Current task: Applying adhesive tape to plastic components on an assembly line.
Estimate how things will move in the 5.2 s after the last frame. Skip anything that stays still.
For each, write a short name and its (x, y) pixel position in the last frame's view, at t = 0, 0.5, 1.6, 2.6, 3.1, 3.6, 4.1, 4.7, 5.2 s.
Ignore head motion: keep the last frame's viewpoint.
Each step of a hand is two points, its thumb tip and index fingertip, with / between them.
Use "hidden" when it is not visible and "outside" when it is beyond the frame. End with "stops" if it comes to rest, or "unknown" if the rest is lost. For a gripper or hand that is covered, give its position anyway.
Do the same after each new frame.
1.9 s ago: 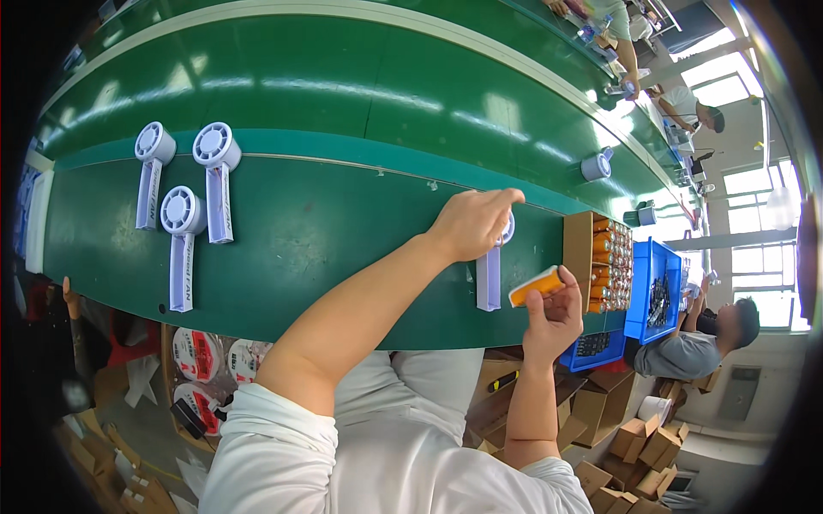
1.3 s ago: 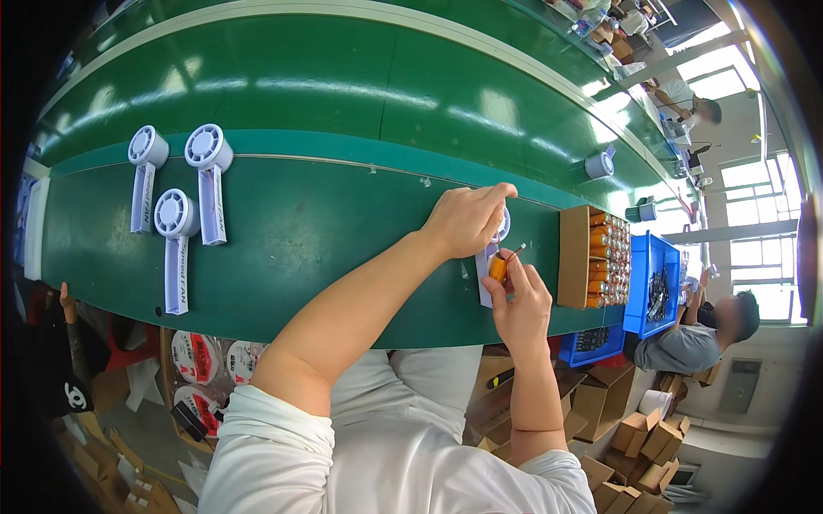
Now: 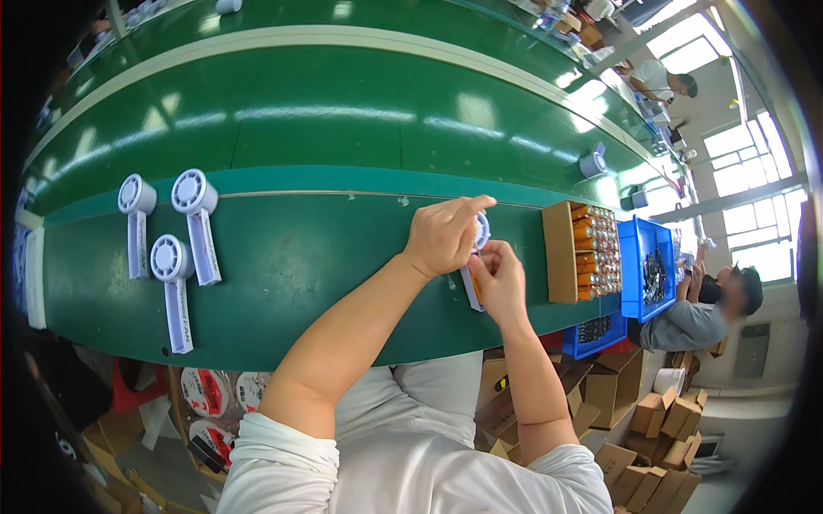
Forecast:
lavender handheld fan housing: (475, 257) (486, 122) (582, 133) stops
orange battery with wires: (477, 283) (506, 136) (597, 152) stops
lavender handheld fan housing: (593, 162) (593, 162) (488, 228) (470, 231) stops
orange battery with wires: hidden hidden hidden (598, 205) (541, 303) (525, 373) (484, 389) (441, 416) (455, 408)
white adhesive tape roll: hidden hidden hidden hidden hidden (319, 357) (389, 392) (402, 384) (387, 360)
left hand: (472, 216)/(486, 200) (446, 186)/(417, 151) (434, 170)/(432, 152) (481, 222)/(478, 191) (503, 299)/(517, 294) (333, 363)/(324, 355) (395, 421)/(376, 399) (415, 415)/(401, 372) (408, 387)/(395, 362)
right hand: (469, 258)/(478, 249) (506, 141)/(526, 123) (530, 245)/(511, 209) (595, 211)/(606, 209) (561, 299)/(554, 282) (540, 370)/(529, 336) (461, 391)/(463, 390) (420, 425)/(428, 420) (450, 412)/(459, 381)

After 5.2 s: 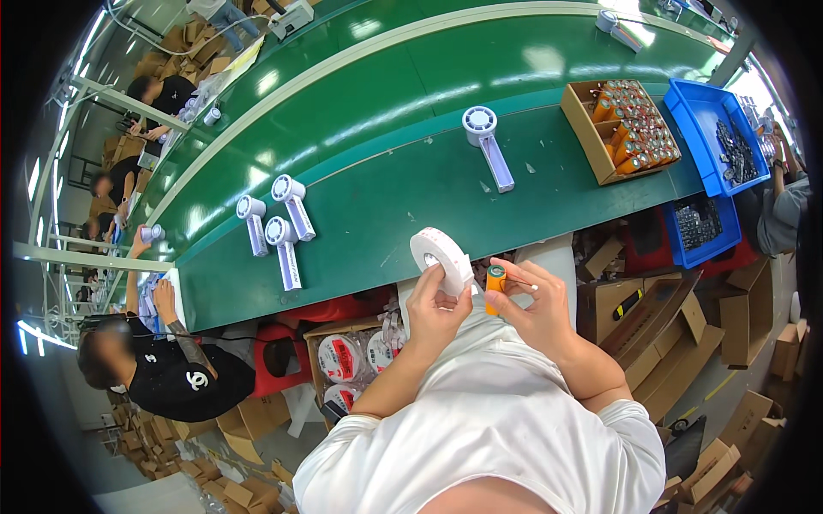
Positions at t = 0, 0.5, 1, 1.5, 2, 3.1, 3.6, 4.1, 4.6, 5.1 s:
lavender handheld fan housing: (487, 144) (487, 144) (487, 144) (487, 144) (487, 144) (510, 162) (514, 169) (523, 171) stops
orange battery with wires: (494, 290) (500, 286) (520, 256) (552, 164) (557, 170) (564, 175) (577, 180) (569, 180) (524, 179) (514, 175)
white adhesive tape roll: (441, 262) (458, 268) (471, 278) (431, 298) stops
left hand: (467, 287)/(450, 264) (479, 299)/(459, 271) (494, 314)/(476, 291) (449, 320)/(432, 301) (463, 219)/(468, 207) (511, 178)/(503, 160) (511, 172)/(504, 158) (501, 138)/(504, 125) stops
right hand: (490, 295)/(492, 262) (496, 290)/(501, 260) (519, 262)/(532, 241) (561, 155)/(557, 149) (565, 160)/(562, 154) (571, 166)/(566, 157) (587, 172)/(580, 160) (574, 175)/(579, 154) (523, 177)/(524, 154) (515, 184)/(510, 163)

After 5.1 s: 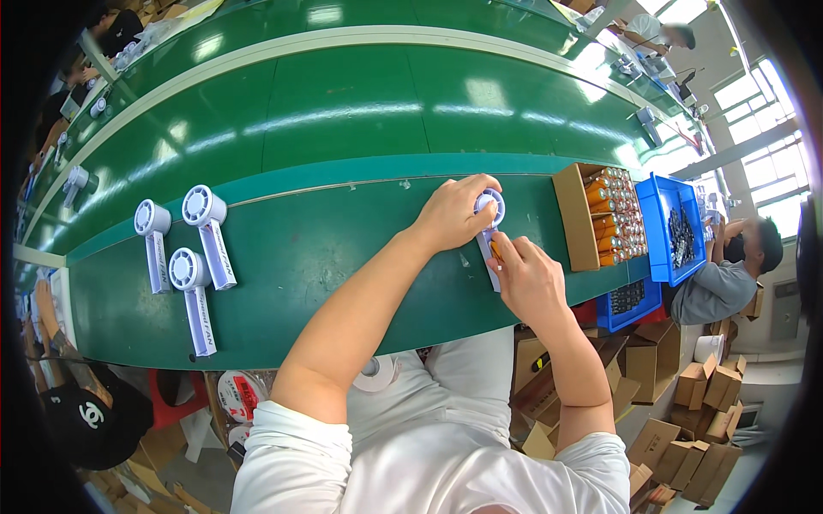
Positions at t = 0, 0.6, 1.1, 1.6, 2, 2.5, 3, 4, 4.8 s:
lavender handheld fan housing: (490, 236) (504, 233) (512, 117) (505, 109) stops
orange battery with wires: (498, 251) (503, 253) (512, 132) hidden hidden hidden hidden hidden hidden
lavender handheld fan housing: (208, 231) (208, 231) (208, 231) (208, 231) (213, 234) (396, 155) (460, 221) (464, 221) (494, 236)
orange battery with wires: hidden hidden hidden hidden hidden hidden hidden (619, 190) (523, 278)
left hand: (492, 206)/(493, 192) (502, 210)/(505, 190) (480, 178)/(473, 155) (475, 188)/(479, 182) (471, 188)/(473, 184) (447, 162)/(453, 158) (477, 185)/(474, 175) (475, 181)/(472, 178) (508, 220)/(521, 191)
right hand: (496, 260)/(497, 237) (508, 260)/(511, 241) (514, 141)/(516, 154) (249, 305)/(229, 262) (257, 297)/(250, 276) (385, 253)/(406, 254) (523, 250)/(529, 236) (625, 207)/(634, 202) (506, 280)/(528, 260)

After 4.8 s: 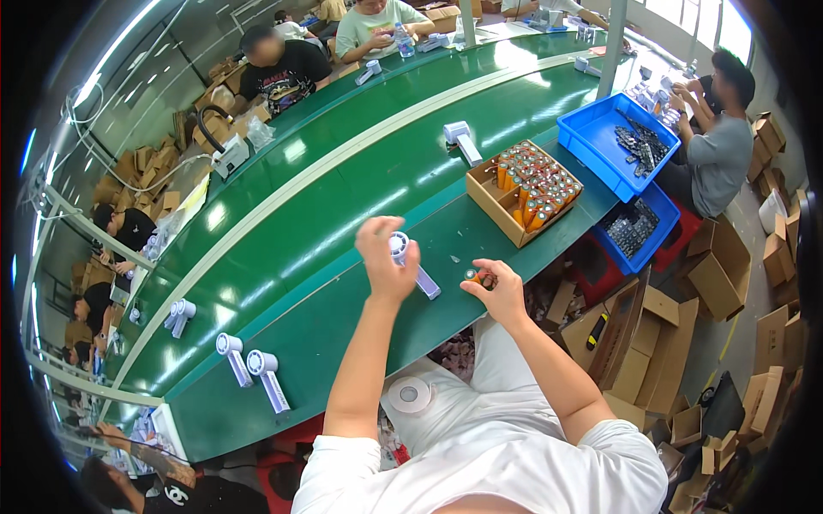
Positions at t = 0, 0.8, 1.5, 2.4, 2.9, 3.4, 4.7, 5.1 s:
white adhesive tape roll: (409, 394) (405, 396) (431, 349) (427, 345) (397, 348) (410, 340) (433, 345) (434, 342)
orange battery with wires: (478, 276) (481, 301) (471, 352) (468, 390) (478, 344) (464, 349) (475, 315) (475, 318)
left hand: (413, 247)/(403, 226) (428, 407)/(408, 399) (451, 379)/(436, 357) (429, 363)/(432, 353) (400, 348)/(400, 347) (426, 351)/(415, 341) (459, 368)/(436, 352) (454, 367)/(435, 344)
right hand: (464, 285)/(476, 261) (474, 300)/(471, 289) (452, 361)/(452, 353) (452, 378)/(458, 378) (469, 350)/(465, 334) (462, 353)/(456, 339) (472, 318)/(473, 295) (472, 321)/(473, 296)

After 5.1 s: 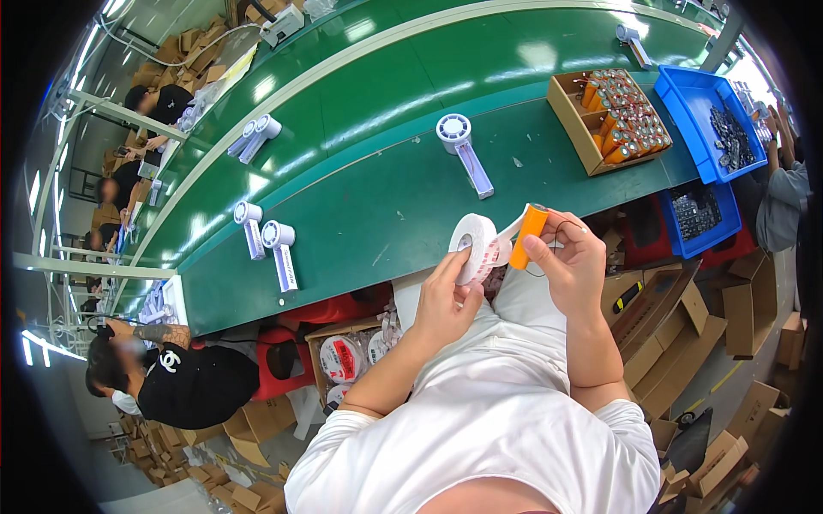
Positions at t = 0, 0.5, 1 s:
white adhesive tape roll: (472, 249) (465, 247) (490, 266)
orange battery with wires: (527, 236) (522, 240) (535, 210)
left hand: (486, 284)/(472, 252) (485, 267)/(466, 257) (506, 304)/(493, 274)
right hand: (524, 240)/(532, 211) (520, 241)/(527, 213) (535, 213)/(544, 187)

